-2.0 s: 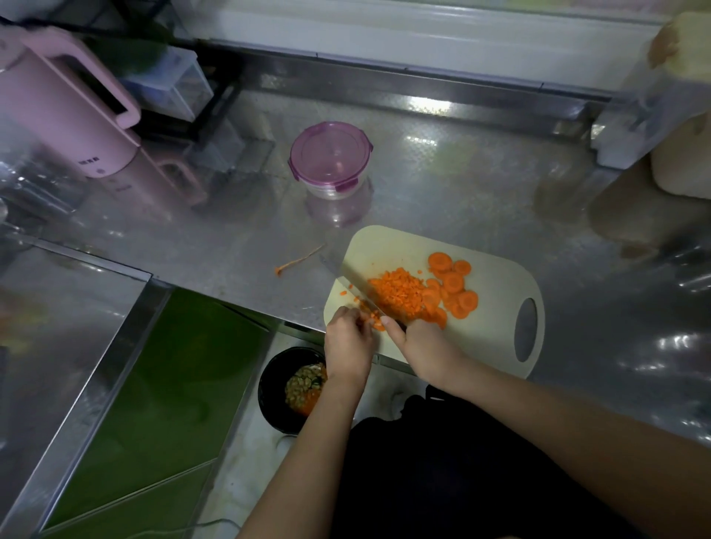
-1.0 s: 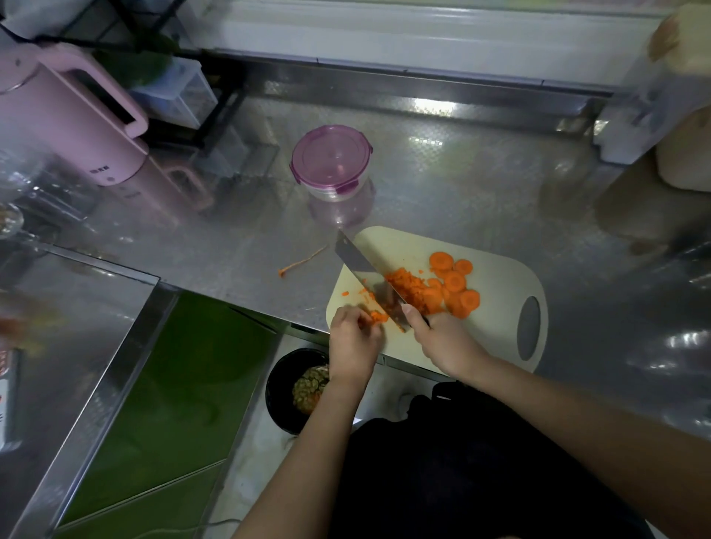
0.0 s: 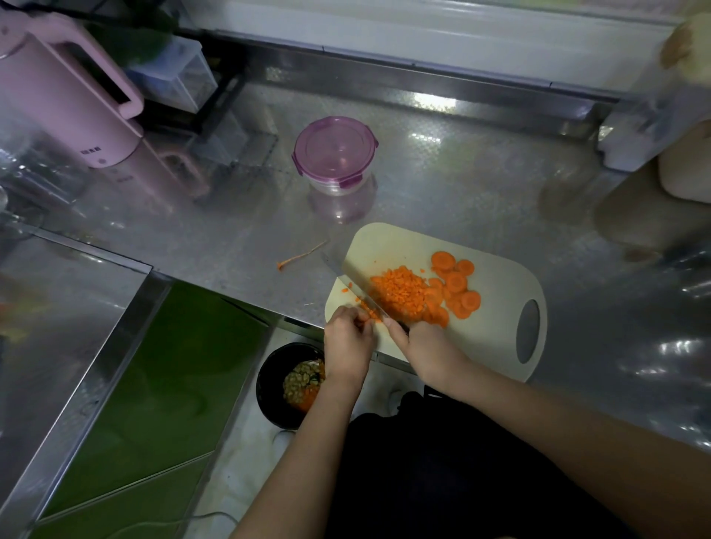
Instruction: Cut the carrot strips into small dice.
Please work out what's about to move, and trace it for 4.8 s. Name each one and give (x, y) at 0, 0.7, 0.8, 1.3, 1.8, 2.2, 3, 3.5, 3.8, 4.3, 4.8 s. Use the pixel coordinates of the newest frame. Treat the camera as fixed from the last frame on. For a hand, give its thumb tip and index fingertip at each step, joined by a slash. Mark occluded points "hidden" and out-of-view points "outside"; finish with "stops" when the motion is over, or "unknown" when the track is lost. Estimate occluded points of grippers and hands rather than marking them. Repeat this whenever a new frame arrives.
kitchen knife with black handle: (370, 301) (449, 256) (466, 252) (498, 264) (502, 271) (498, 273) (507, 278) (405, 283) (363, 305) (407, 298) (400, 298)
bunch of carrot slices and strips: (452, 296) (452, 296) (452, 296) (459, 285) (464, 295) (474, 298) (478, 304) (347, 297) (343, 312) (356, 316) (371, 305)
pile of diced carrot: (401, 292) (408, 290) (412, 288) (400, 293) (400, 293) (400, 293) (400, 293) (400, 293) (400, 293) (420, 289) (410, 289)
left hand: (366, 322)/(367, 322) (389, 306)/(396, 292) (409, 305)/(410, 290) (473, 302)/(448, 269) (465, 301)/(452, 282) (477, 308)/(466, 283) (476, 313)/(480, 301) (357, 288)/(346, 290) (351, 304)/(339, 305) (365, 308)/(352, 308) (382, 303)/(371, 299)
right hand: (384, 319)/(407, 352) (464, 266)/(470, 310) (482, 261)/(488, 309) (509, 273)/(519, 317) (513, 279)/(509, 332) (512, 280)/(509, 334) (518, 285)/(524, 325) (418, 288)/(437, 328) (372, 306)/(394, 352) (417, 304)/(436, 341) (413, 305)/(430, 346)

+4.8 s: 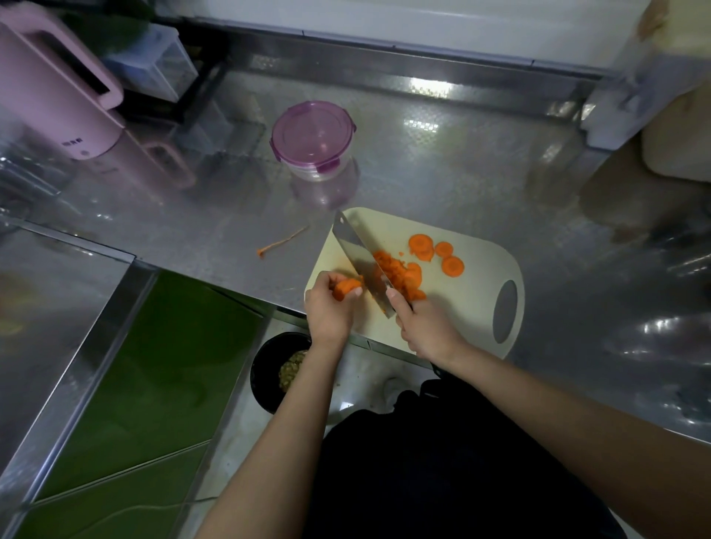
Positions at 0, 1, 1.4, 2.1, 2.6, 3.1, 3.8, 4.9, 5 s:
kitchen knife with black handle: (375, 280) (372, 282) (366, 282) (365, 276) (361, 281) (355, 281) (362, 275) stops
right hand: (388, 287)/(405, 327) (384, 293)/(396, 325) (377, 290)/(396, 328) (379, 282)/(401, 321) (374, 285)/(388, 329) (358, 292)/(371, 322) (381, 280)/(394, 325) (374, 277)/(389, 323) (377, 274)/(390, 319)

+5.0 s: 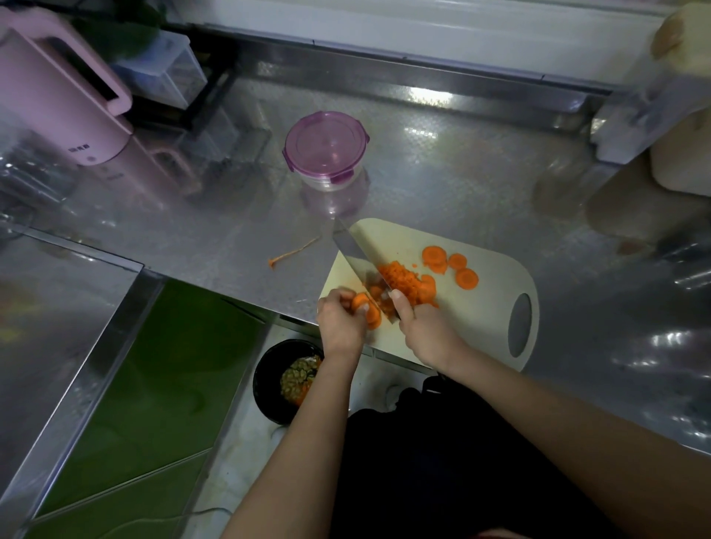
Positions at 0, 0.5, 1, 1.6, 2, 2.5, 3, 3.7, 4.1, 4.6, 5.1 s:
kitchen knife with black handle: (379, 287) (379, 294) (369, 296) (375, 282) (376, 293) (376, 296) (365, 295) (371, 288) (371, 297) (365, 298) (361, 298)
right hand: (394, 288)/(409, 334) (395, 298)/(414, 345) (382, 307)/(388, 335) (387, 285)/(395, 332) (392, 294)/(414, 339) (391, 296)/(412, 342) (378, 299)/(397, 342) (387, 289)/(405, 337) (388, 302)/(410, 348) (377, 303)/(398, 347) (370, 305)/(395, 345)

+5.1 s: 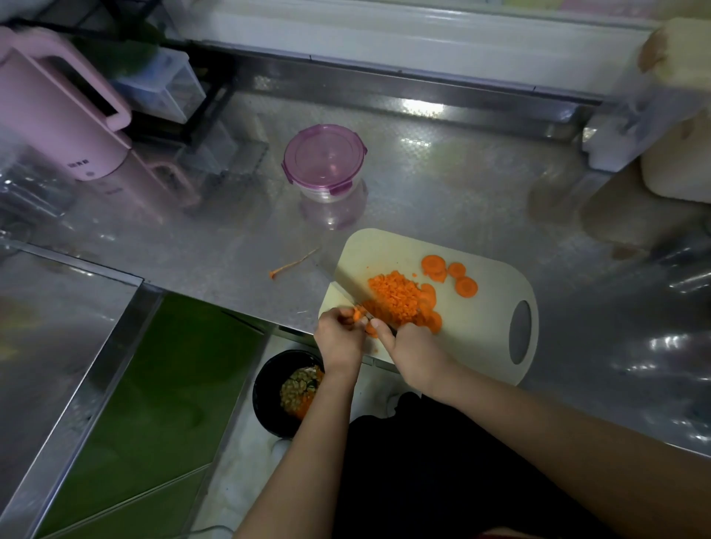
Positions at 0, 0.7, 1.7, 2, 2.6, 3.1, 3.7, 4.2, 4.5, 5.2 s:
right hand: (371, 316)/(397, 356) (373, 320)/(387, 344) (389, 306)/(415, 351) (389, 307)/(414, 352) (385, 312)/(407, 353) (375, 316)/(384, 335) (372, 304)/(396, 344) (380, 299)/(412, 340) (387, 305)/(414, 350) (399, 326)/(401, 285)

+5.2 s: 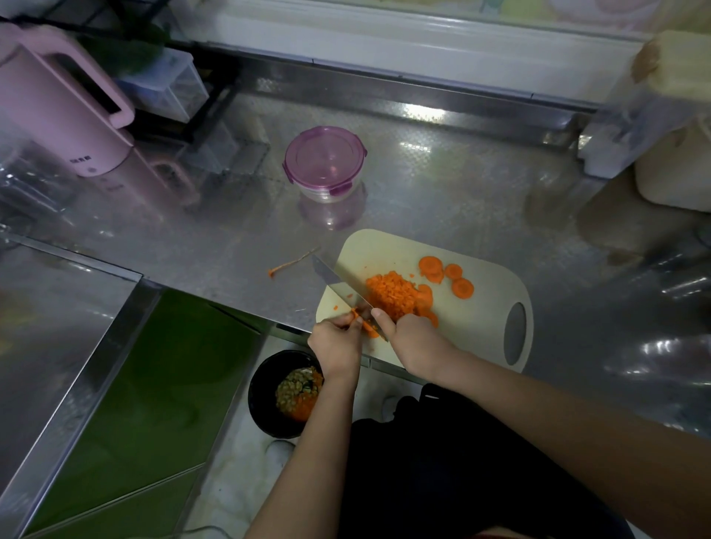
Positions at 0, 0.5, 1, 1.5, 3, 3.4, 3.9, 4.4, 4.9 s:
left hand: (358, 315)/(356, 315) (354, 318)/(352, 316) (356, 316)/(352, 314) (352, 315)/(341, 310) (354, 320)/(360, 324) stops
right hand: (396, 325)/(399, 285) (369, 314)/(381, 345) (372, 300)/(385, 324) (377, 298)/(407, 337) (378, 307)/(399, 353) (371, 317)/(386, 341) (376, 311)/(402, 348) (384, 300)/(406, 342) (385, 306)/(407, 352)

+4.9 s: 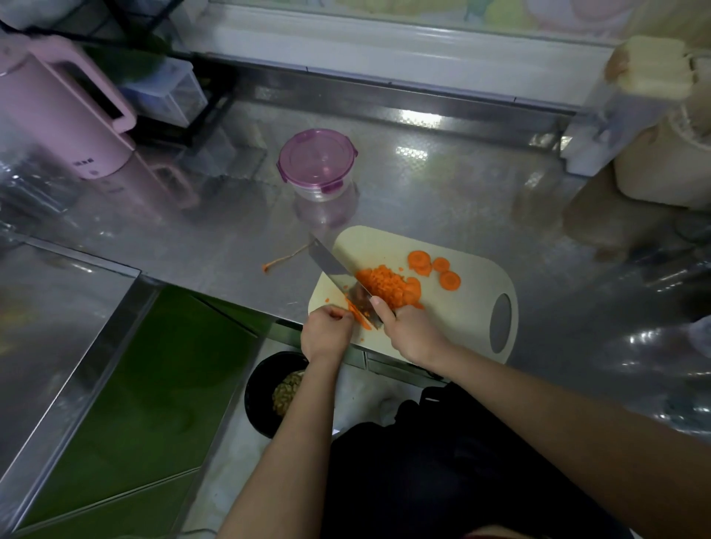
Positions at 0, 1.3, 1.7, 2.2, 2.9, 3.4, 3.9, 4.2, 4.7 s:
kitchen knife with black handle: (358, 295) (346, 294) (356, 286) (385, 267) (389, 264) (385, 264) (384, 263) (385, 263) (381, 270)
bunch of carrot slices and strips: (357, 315) (351, 315) (353, 315) (357, 301) (357, 296) (362, 297) (354, 301) stops
left hand: (348, 312)/(353, 315) (347, 311)/(349, 317) (334, 309)/(342, 306) (384, 313)/(352, 283) (375, 296)/(345, 288) (364, 301)/(351, 285) (350, 299)/(353, 274) (365, 326)/(350, 281) (364, 298)/(349, 273)
right hand: (374, 295)/(395, 339) (358, 299)/(378, 336) (369, 288)/(389, 328) (399, 263)/(410, 306) (403, 263)/(415, 306) (400, 264)/(413, 306) (398, 265)/(411, 307) (398, 263)/(410, 304) (394, 270)/(407, 309)

